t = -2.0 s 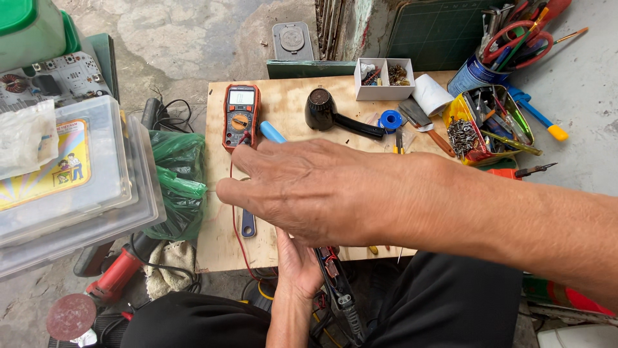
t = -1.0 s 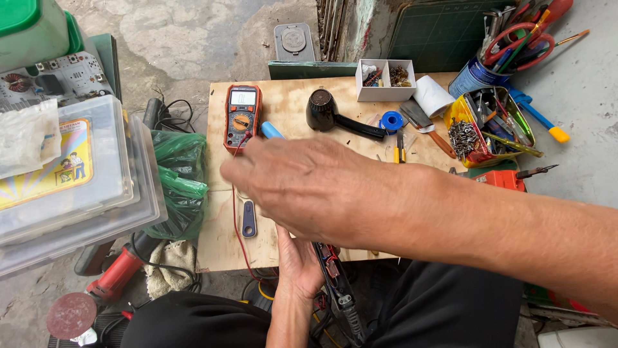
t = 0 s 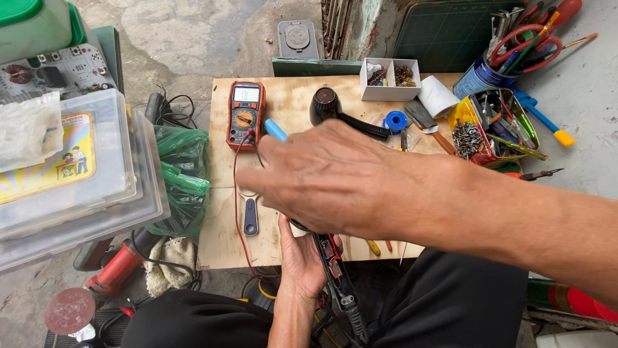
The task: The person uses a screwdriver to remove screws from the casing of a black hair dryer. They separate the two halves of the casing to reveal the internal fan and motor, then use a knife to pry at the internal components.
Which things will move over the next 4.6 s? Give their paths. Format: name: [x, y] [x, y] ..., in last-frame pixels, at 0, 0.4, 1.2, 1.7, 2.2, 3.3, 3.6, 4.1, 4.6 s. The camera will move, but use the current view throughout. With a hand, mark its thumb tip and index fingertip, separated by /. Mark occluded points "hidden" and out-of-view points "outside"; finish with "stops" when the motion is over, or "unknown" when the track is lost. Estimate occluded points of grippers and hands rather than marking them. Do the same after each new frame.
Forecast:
black hair dryer with exposed fan: [322, 244] [322, 245] [327, 255] [322, 246] [321, 230] [325, 222] [309, 204] [297, 225] [292, 227]
blue and orange screwdriver: hidden hidden hidden hidden hidden [319, 198] [392, 210] [419, 243] [419, 236]
left hand: [285, 210]/[317, 219] [285, 209]/[318, 218] [285, 211]/[321, 212] [286, 208]/[323, 215] [291, 210]/[331, 220] [291, 209]/[330, 215] [284, 214]/[318, 198] [282, 254]/[299, 216] [289, 261]/[290, 219]
right hand: [274, 194]/[273, 185] [280, 198]/[285, 191] [291, 206]/[273, 205] [297, 196]/[282, 194] [347, 214]/[328, 211] [341, 186]/[335, 178] [394, 227]/[413, 221] [385, 254]/[411, 261] [391, 239]/[402, 245]

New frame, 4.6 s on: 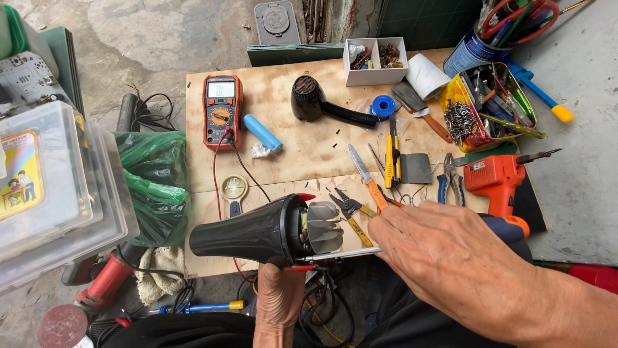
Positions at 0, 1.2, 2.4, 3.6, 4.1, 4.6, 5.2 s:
black hair dryer with exposed fan: [275, 234] [293, 214] [270, 217] [267, 235] [260, 238] [258, 245] [265, 238]
blue and orange screwdriver: [406, 244] [440, 213] [321, 231] hidden [365, 286] [366, 263] [367, 211]
left hand: [272, 272]/[275, 224] [279, 227]/[302, 207] [277, 227]/[292, 218] [221, 241]/[273, 218] [219, 246]/[278, 219] [231, 253]/[279, 224] [236, 251]/[291, 234]
right hand: [376, 249]/[387, 254] [358, 233]/[322, 212] [327, 237]/[303, 234] [336, 170]/[318, 153] [349, 226]/[338, 227] unknown

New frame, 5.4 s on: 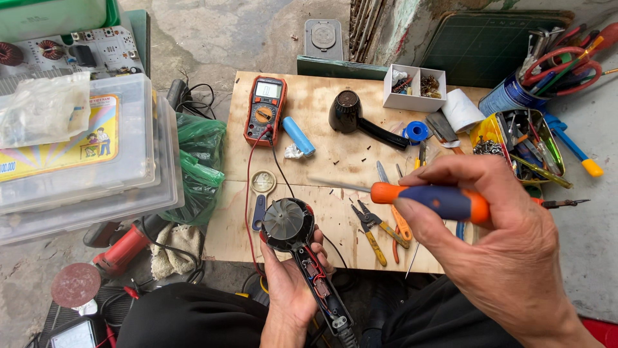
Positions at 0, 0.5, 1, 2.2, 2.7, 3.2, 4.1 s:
black hair dryer with exposed fan: [292, 233] [296, 235] [298, 234] [295, 235] [297, 234] [303, 234] [307, 237]
blue and orange screwdriver: [410, 197] [365, 201] [363, 203] [353, 239] [351, 227] [358, 201] [355, 208]
left hand: [262, 239]/[314, 234] [265, 238]/[317, 227] [267, 237]/[317, 224] [268, 237]/[312, 231] [268, 237]/[315, 233] [270, 235]/[320, 230] [276, 234]/[325, 234]
right hand: [405, 210]/[421, 185] [353, 199]/[374, 187] [343, 203]/[360, 192] [336, 246]/[334, 237] [337, 247]/[343, 230] [350, 213]/[352, 196] [355, 221]/[358, 209]

